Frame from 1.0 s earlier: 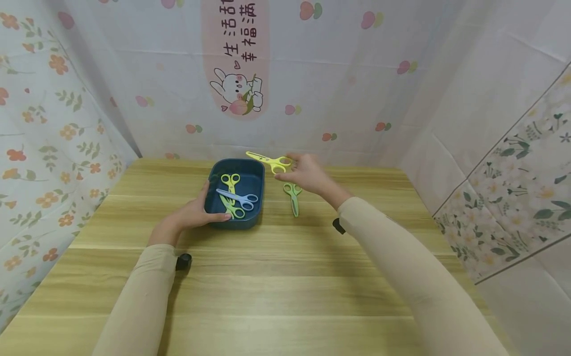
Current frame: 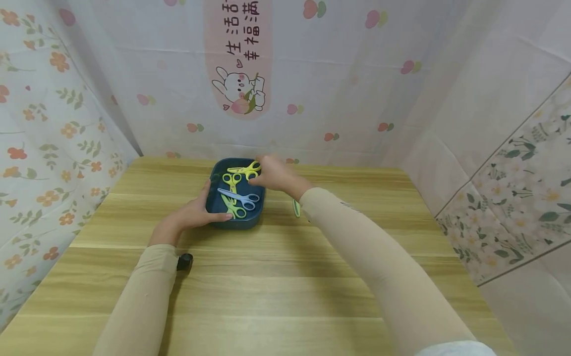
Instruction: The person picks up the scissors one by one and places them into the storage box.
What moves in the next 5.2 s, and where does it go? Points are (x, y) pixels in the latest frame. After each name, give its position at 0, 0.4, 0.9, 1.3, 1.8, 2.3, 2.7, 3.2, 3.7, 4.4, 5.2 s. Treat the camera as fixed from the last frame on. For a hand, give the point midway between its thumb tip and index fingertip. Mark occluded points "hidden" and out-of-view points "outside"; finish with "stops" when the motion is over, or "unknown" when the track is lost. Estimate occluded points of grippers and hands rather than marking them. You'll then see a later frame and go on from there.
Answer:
yellow scissors: (244, 171) (238, 172) (241, 184) stops
light green scissors: (296, 208) (296, 208) (296, 208) (296, 208) (296, 208) (294, 196) (295, 197) (294, 199) (299, 202) (303, 203) (303, 203)
right hand: (253, 172) (244, 171) (248, 166) (255, 163) (274, 164) (294, 185) (301, 197) (312, 207) (314, 215) (312, 206) (312, 209)

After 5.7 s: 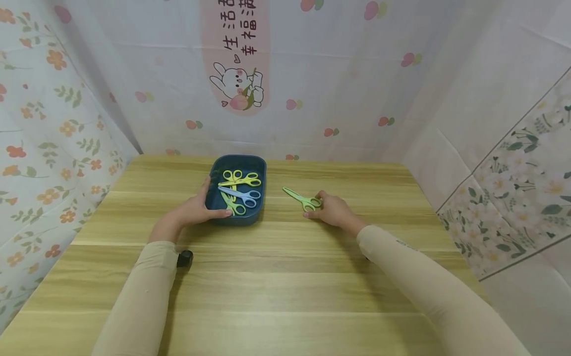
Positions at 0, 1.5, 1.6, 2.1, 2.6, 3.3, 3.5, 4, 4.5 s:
light green scissors: (303, 200) (307, 185) (306, 180) (297, 167) (282, 161) (263, 167) (261, 172) (249, 182) (247, 192)
right hand: (313, 207) (316, 190) (315, 186) (302, 177) (286, 168) (271, 178) (266, 181) (254, 192) (253, 193)

